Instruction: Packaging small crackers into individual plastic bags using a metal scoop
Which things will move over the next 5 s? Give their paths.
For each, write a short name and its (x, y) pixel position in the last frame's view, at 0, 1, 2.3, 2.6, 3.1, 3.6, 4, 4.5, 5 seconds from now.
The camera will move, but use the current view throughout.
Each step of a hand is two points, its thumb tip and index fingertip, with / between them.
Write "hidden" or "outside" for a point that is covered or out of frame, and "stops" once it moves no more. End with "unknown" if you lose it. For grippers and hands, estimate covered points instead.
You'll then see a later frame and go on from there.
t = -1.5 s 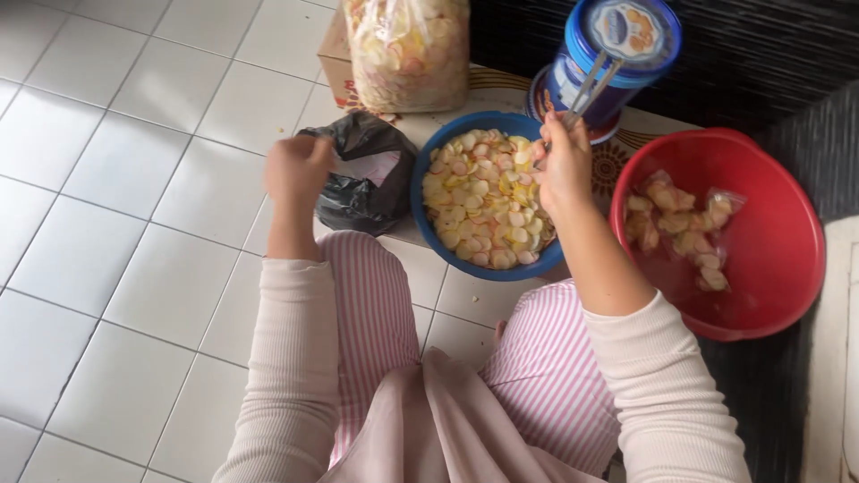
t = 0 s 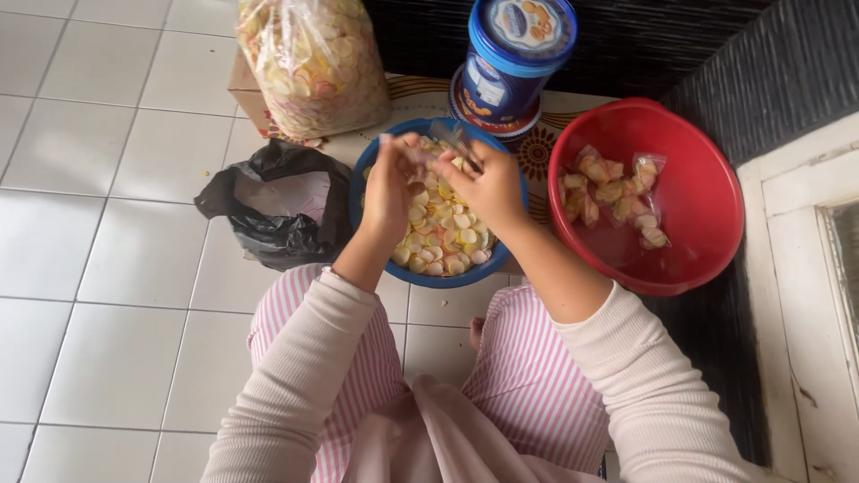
metal tongs: (458, 145) (443, 153) (477, 201) (490, 244) (481, 186) (497, 231) (477, 167) (455, 168) (478, 158)
small clear plastic bag: (423, 157) (424, 174) (382, 156) (394, 171) (386, 142) (392, 163) (397, 176) (405, 163) (411, 166)
left hand: (387, 137)/(417, 139) (430, 180)/(422, 153) (397, 163)/(388, 149) (406, 186)/(399, 168) (399, 154)/(394, 137) (405, 178)/(403, 148) (408, 199)/(411, 163) (419, 183)/(413, 145) (422, 187)/(419, 153)
right hand: (439, 166)/(445, 158) (432, 171)/(451, 182) (492, 192)/(509, 204) (497, 231)/(528, 235) (497, 180)/(514, 195) (506, 220)/(531, 216) (499, 164)/(503, 178) (475, 174)/(472, 178) (489, 168)/(490, 171)

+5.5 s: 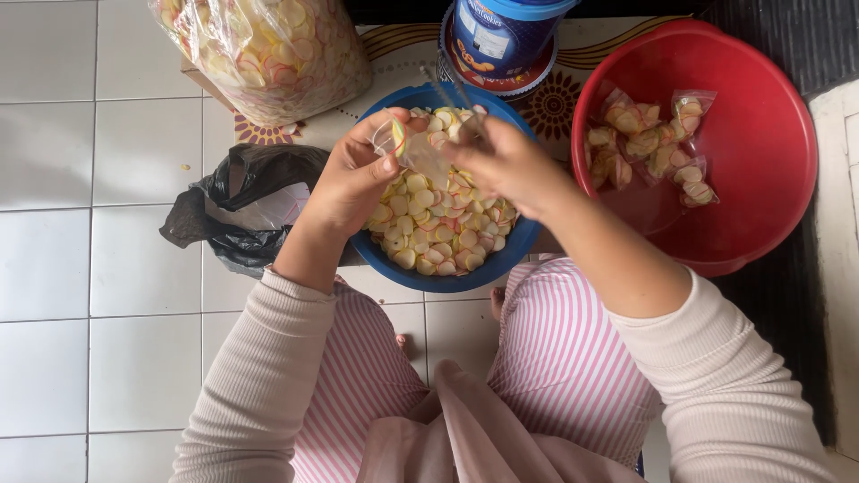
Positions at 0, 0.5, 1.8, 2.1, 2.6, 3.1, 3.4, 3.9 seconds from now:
metal tongs: (456, 101) (447, 99) (455, 144) (456, 144) (446, 140) (444, 110) (431, 121) (428, 123)
small clear plastic bag: (413, 148) (393, 147) (382, 140) (389, 142) (389, 143) (394, 139) (384, 132) (380, 136)
left hand: (403, 159)/(406, 114) (355, 139)/(383, 97) (403, 163)/(394, 128) (412, 169)/(400, 130) (410, 166)/(398, 128) (418, 157)/(397, 127) (410, 142)/(381, 112) (408, 144)/(379, 110)
right hand: (444, 145)/(459, 151) (417, 166)/(448, 146) (477, 148)/(482, 163) (477, 148)/(481, 161) (473, 146)/(469, 151) (468, 123)/(462, 119) (460, 134)/(452, 128) (460, 133)/(453, 125)

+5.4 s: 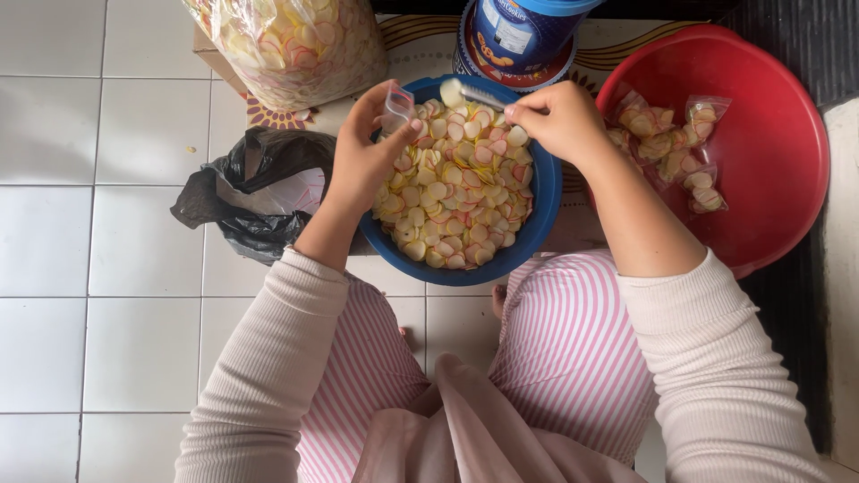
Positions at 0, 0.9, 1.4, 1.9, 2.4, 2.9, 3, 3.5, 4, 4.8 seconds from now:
metal tongs: (485, 98) (479, 117) (463, 141) (457, 154) (477, 129) (458, 140) (455, 134) (447, 152) (445, 158) (468, 106)
small clear plastic bag: (396, 110) (392, 103) (391, 109) (393, 109) (389, 128) (418, 145) (415, 141) (386, 109) (382, 111) (398, 130)
left hand: (418, 123)/(397, 84) (411, 113)/(397, 83) (405, 112)/(398, 84) (410, 117)/(400, 86) (413, 140)/(399, 101) (435, 160)/(437, 111) (435, 157)/(433, 108) (402, 124)/(394, 88) (400, 125)/(389, 92) (421, 146)/(405, 108)
right hand: (508, 110)/(504, 116) (497, 131)/(495, 138) (480, 148)/(483, 154) (473, 160)/(477, 158) (498, 136)/(495, 142) (489, 148)/(480, 150) (487, 144)/(477, 141) (463, 159)/(487, 174) (462, 160)/(488, 174) (491, 120)/(489, 134)

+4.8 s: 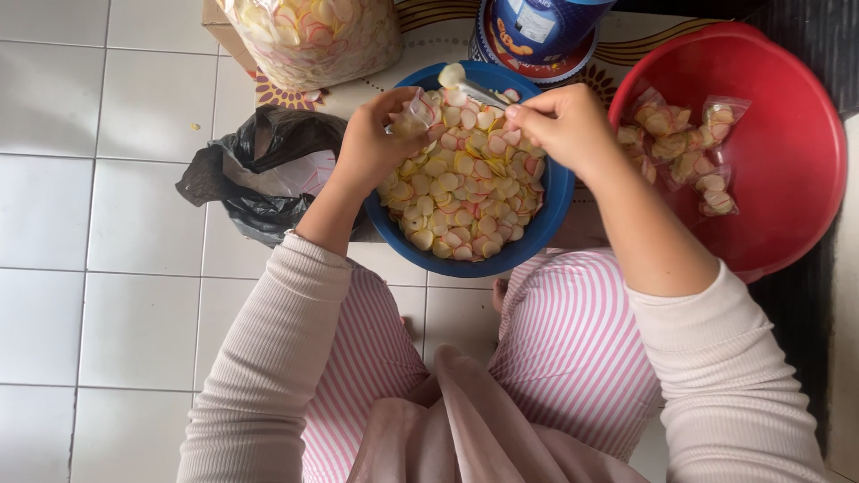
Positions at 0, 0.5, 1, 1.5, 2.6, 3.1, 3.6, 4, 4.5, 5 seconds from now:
metal tongs: (485, 95) (460, 100) (465, 114) (488, 138) (464, 94) (430, 152) (461, 127) (470, 118) (433, 151) (406, 159)
small clear plastic bag: (411, 117) (407, 105) (401, 102) (407, 93) (400, 94) (393, 89) (394, 103) (419, 120) (392, 86) (392, 90)
left hand: (434, 135)/(419, 94) (432, 114)/(410, 80) (423, 116)/(406, 70) (427, 110)/(413, 68) (422, 107)/(409, 75) (414, 102)/(398, 70) (412, 122)/(397, 83) (439, 141)/(427, 98) (411, 97)/(397, 64) (411, 106)/(399, 71)
right hand: (507, 111)/(504, 125) (481, 117)/(479, 131) (487, 129)/(486, 126) (493, 150)/(502, 140) (483, 115)/(478, 110) (450, 162)/(460, 177) (485, 138)/(499, 163) (497, 130)/(495, 139) (448, 162)/(459, 173) (421, 165)/(446, 184)

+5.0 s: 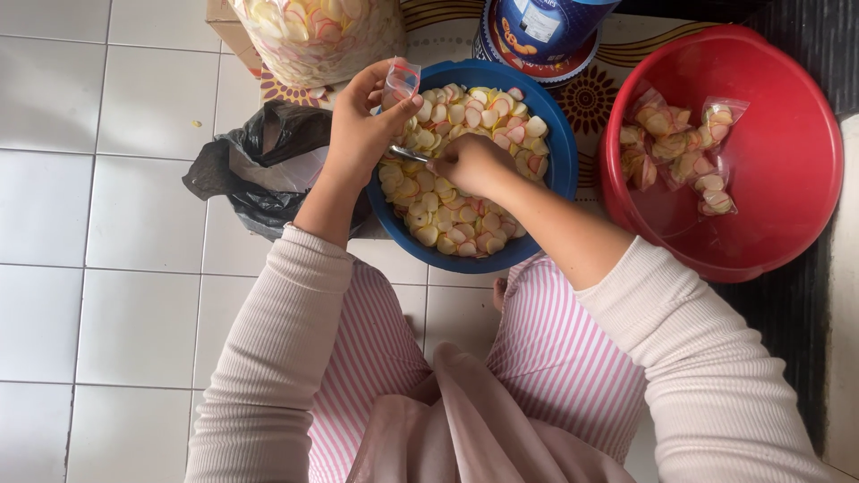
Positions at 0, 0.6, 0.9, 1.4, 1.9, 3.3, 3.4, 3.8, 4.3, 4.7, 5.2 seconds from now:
metal tongs: (412, 154) (479, 97) (467, 99) (479, 134) (461, 128) (476, 121) (469, 120) (477, 90) (471, 86) (462, 96) (453, 118)
small clear plastic bag: (400, 85) (404, 107) (415, 105) (410, 99) (413, 106) (404, 94) (403, 97) (405, 104) (411, 103) (414, 103) (424, 120)
left hand: (420, 101)/(407, 67) (418, 124)/(413, 80) (438, 124)/(427, 80) (426, 123)/(425, 73) (425, 125)/(426, 76) (417, 112)/(412, 65) (417, 118)/(413, 72) (420, 126)/(417, 80) (435, 117)/(416, 78) (437, 119)/(419, 80) (446, 128)/(437, 87)
right hand: (427, 161)/(451, 179) (500, 118)/(496, 127) (488, 120)/(487, 128) (488, 143)/(497, 146) (480, 136)/(474, 117) (490, 130)/(491, 117) (482, 133)/(492, 126) (509, 103)/(513, 110) (503, 107)/(502, 108) (491, 119)/(496, 138) (478, 135)/(495, 159)

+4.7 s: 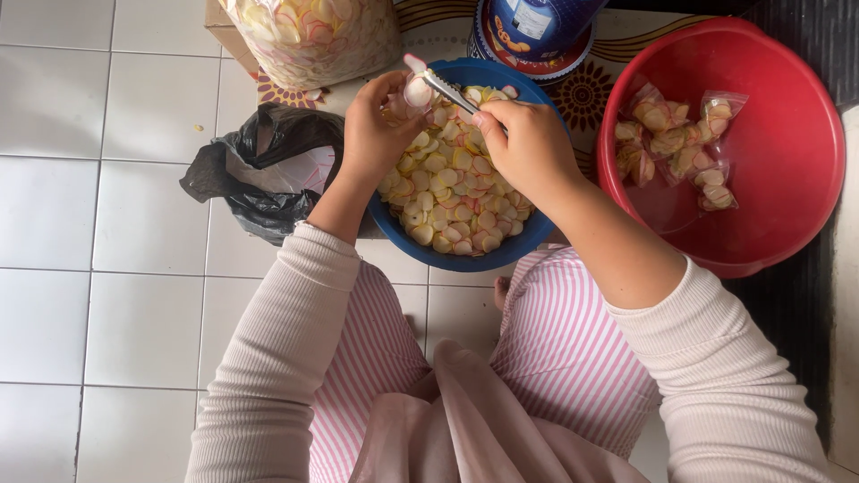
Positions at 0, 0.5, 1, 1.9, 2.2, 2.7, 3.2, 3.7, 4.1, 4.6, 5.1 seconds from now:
metal tongs: (452, 94) (444, 115) (455, 130) (471, 77) (478, 76) (486, 66) (716, 47) (668, 49) (591, 56) (552, 59) (541, 65)
small clear plastic bag: (407, 102) (416, 118) (433, 128) (444, 117) (445, 121) (453, 117) (653, 56) hidden hidden hidden hidden
left hand: (430, 117)/(410, 79) (439, 127)/(429, 86) (439, 134)/(449, 106) (437, 101)/(452, 104) (434, 96)/(440, 114) (435, 93)/(454, 97) (422, 102)/(434, 97) (384, 90)/(395, 86) (273, 169)/(263, 178) (310, 133)/(317, 132) (318, 143)/(321, 148)
right hand: (482, 116)/(488, 135) (470, 132)/(487, 156) (478, 140)/(503, 162) (464, 115)/(469, 114) (470, 110)/(474, 111) (474, 105)/(481, 110) (665, 47)/(661, 52) (614, 55)/(618, 67) (548, 73)/(561, 82) (513, 89)/(521, 88) (508, 95)/(514, 94)

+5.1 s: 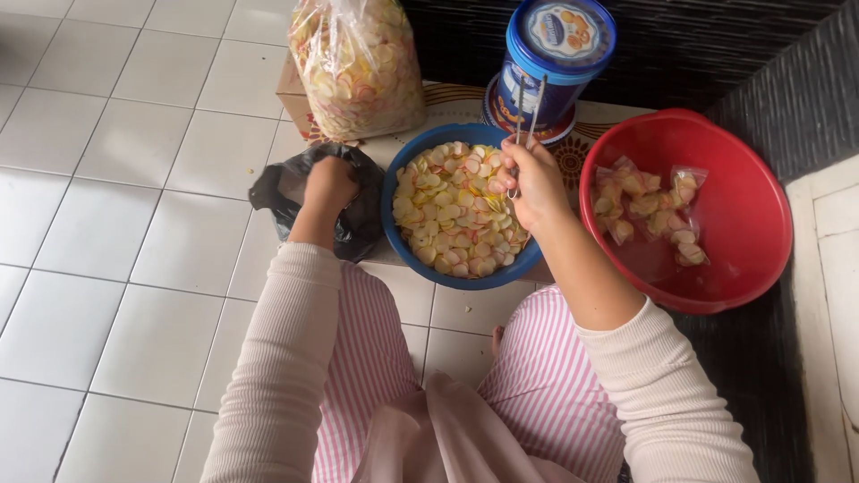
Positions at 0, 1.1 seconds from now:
metal tongs: (526, 121) (437, 176)
left hand: (349, 178)/(351, 183) (421, 156)/(426, 147)
right hand: (501, 141)/(506, 141) (453, 178)/(446, 171)

